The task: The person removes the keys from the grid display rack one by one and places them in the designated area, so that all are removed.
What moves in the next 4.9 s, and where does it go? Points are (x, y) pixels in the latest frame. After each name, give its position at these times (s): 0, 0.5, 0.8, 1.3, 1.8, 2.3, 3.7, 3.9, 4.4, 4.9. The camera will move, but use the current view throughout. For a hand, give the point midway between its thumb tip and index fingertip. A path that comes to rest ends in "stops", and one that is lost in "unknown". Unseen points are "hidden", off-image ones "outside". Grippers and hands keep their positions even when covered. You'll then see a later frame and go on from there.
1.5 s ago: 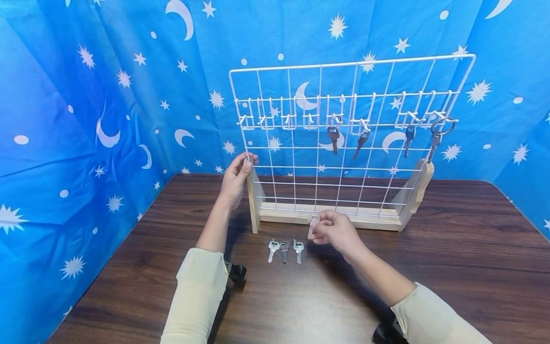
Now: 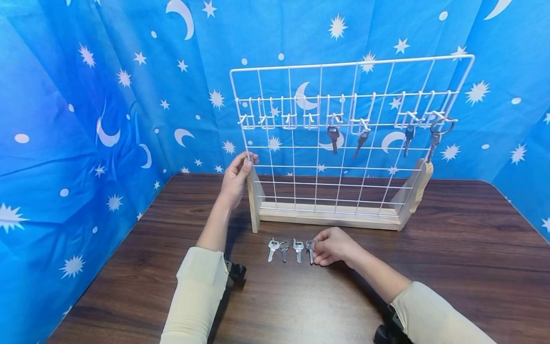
right hand: (315, 247) (317, 248) (318, 248) (319, 248) (326, 226) (334, 192) (335, 136) (335, 138) (333, 143) (339, 148)

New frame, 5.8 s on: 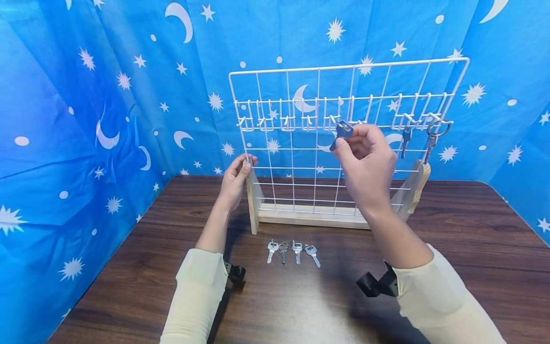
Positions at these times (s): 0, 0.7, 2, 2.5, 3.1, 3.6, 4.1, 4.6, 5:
silver key with wire ring: (341, 134) (346, 154) (335, 198) (328, 211) (325, 229) (324, 242) (324, 247) stops
right hand: (346, 137) (351, 156) (339, 199) (334, 212) (330, 230) (329, 242) (330, 248) stops

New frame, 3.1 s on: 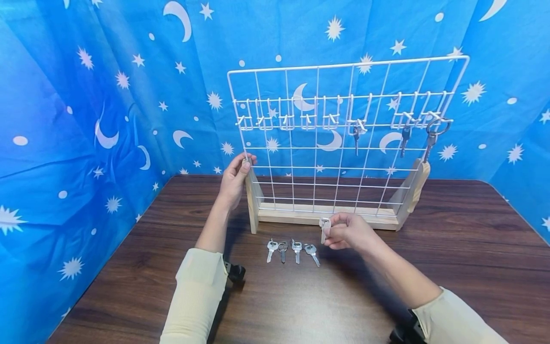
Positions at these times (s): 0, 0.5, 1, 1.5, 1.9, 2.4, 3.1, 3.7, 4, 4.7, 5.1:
silver key with wire ring: (324, 228) (323, 241) (323, 247) stops
right hand: (330, 229) (329, 241) (329, 247) (330, 249) (333, 250) (335, 250) (337, 240) (353, 188) (361, 163) (360, 137) (361, 138)

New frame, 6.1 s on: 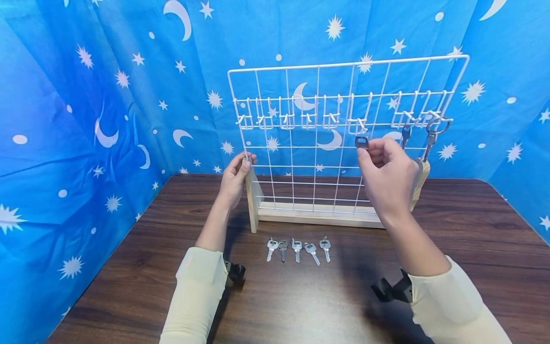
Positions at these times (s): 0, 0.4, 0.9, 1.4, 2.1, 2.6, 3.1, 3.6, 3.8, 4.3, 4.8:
square-headed metal key: (362, 145) (365, 145) (374, 134) (379, 132) (368, 162) (358, 179) (353, 194) (349, 206) (347, 211) (343, 224) (342, 234)
right hand: (367, 147) (370, 145) (378, 135) (381, 134) (372, 163) (362, 181) (358, 194) (353, 206) (351, 212) (348, 226) (345, 235)

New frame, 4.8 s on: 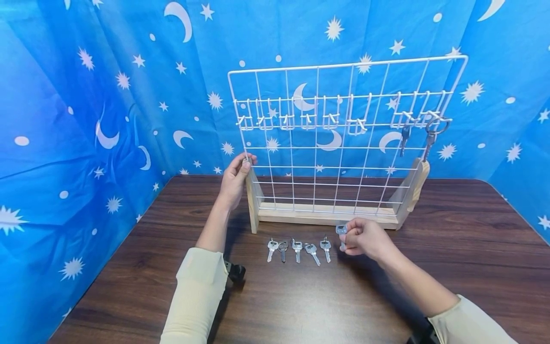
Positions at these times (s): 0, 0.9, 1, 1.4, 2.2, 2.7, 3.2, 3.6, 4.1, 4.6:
square-headed metal key: (342, 234) (339, 244) (339, 245) (338, 246) (339, 249) stops
right hand: (345, 235) (343, 244) (343, 244) (343, 245) (344, 247) (345, 246) (345, 246) (351, 236) (367, 211) (389, 180)

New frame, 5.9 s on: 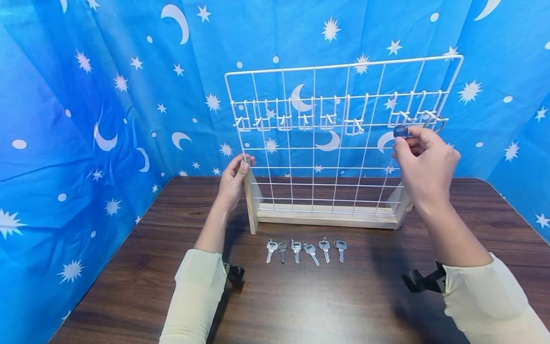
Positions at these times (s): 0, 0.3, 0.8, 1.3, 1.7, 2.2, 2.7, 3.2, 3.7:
round-headed metal key: (400, 135) (402, 136) (405, 137) (406, 136) (399, 147) (396, 159) (388, 173) (377, 183) (373, 190)
right hand: (404, 132) (406, 133) (407, 135) (409, 135) (403, 144) (399, 156) (391, 171) (380, 183) (376, 191)

